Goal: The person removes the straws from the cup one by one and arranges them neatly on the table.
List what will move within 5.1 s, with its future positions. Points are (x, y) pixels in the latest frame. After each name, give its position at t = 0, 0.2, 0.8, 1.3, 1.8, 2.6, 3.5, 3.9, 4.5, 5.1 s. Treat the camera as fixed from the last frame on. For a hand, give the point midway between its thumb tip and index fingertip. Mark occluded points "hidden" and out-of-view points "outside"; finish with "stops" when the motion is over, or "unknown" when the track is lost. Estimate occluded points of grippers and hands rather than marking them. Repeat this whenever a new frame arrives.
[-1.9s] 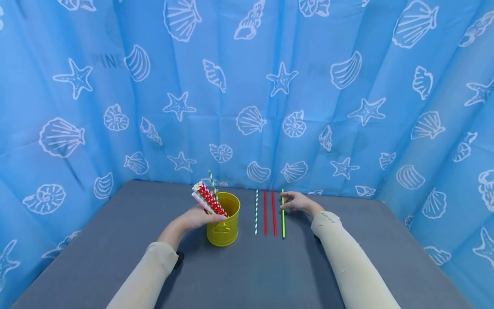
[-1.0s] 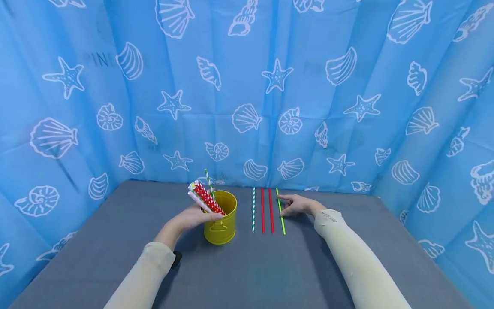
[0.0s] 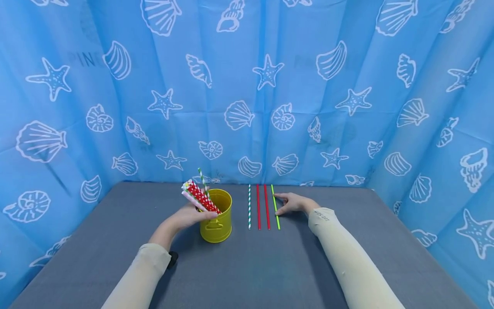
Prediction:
green and white striped straw: (205, 188) (205, 188) (205, 188) (205, 188) (205, 188) (205, 188) (209, 192) (217, 192) (233, 181) (256, 174)
right hand: (279, 204) (280, 204) (281, 202) (282, 183) (250, 179) (213, 172) (208, 175) (219, 176) (239, 162) (268, 148)

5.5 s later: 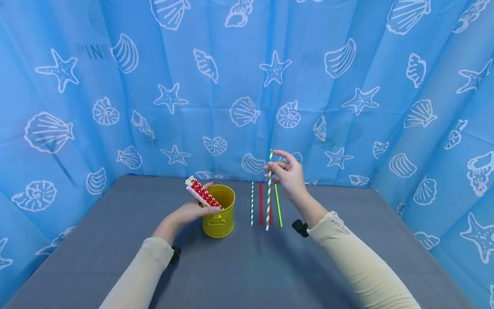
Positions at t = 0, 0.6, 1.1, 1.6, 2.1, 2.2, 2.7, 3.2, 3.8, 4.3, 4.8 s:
green and white striped straw: (269, 190) (275, 198) (286, 197) (288, 196) (289, 201) stops
right hand: (275, 157) (277, 174) (288, 180) (290, 183) (290, 190) (289, 191) (286, 195) (287, 201) stops

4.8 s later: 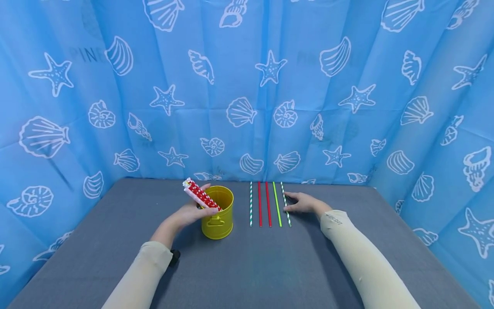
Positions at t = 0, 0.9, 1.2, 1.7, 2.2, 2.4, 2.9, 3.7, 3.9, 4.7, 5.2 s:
right hand: (289, 201) (270, 177) (246, 182) (207, 193) (204, 192) (207, 189) (205, 191) (206, 197) (206, 197) (210, 193) (211, 194)

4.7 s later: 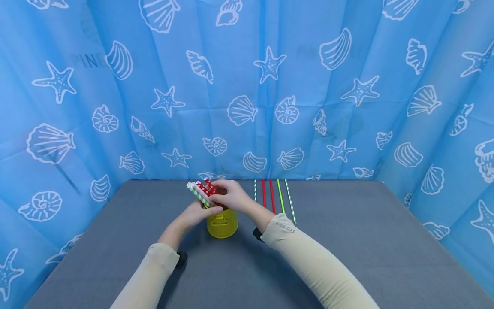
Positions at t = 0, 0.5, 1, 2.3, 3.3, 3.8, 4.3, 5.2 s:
white patterned straw: hidden hidden hidden hidden hidden (218, 178) (241, 163) (269, 183)
right hand: (212, 193) (214, 193) (215, 186) (212, 197) (215, 202) (220, 180) (247, 147) (272, 165)

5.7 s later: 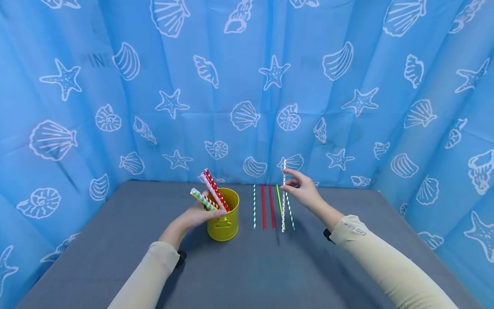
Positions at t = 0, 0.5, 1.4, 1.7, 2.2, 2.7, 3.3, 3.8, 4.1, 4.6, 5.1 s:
white patterned straw: (284, 195) (297, 201) (301, 210) stops
right hand: (287, 179) (298, 185) (300, 197) (299, 196) (298, 196) (304, 205) (301, 205) (301, 204) (302, 203) (303, 202) (301, 187)

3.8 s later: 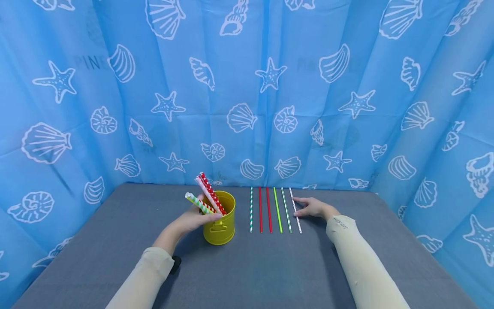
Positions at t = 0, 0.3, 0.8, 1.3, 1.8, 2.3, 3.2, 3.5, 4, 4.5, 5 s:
right hand: (299, 206) (299, 206) (300, 205) (299, 189) (267, 186) (236, 192) (218, 199) (218, 202) (215, 205) (215, 206) (215, 198)

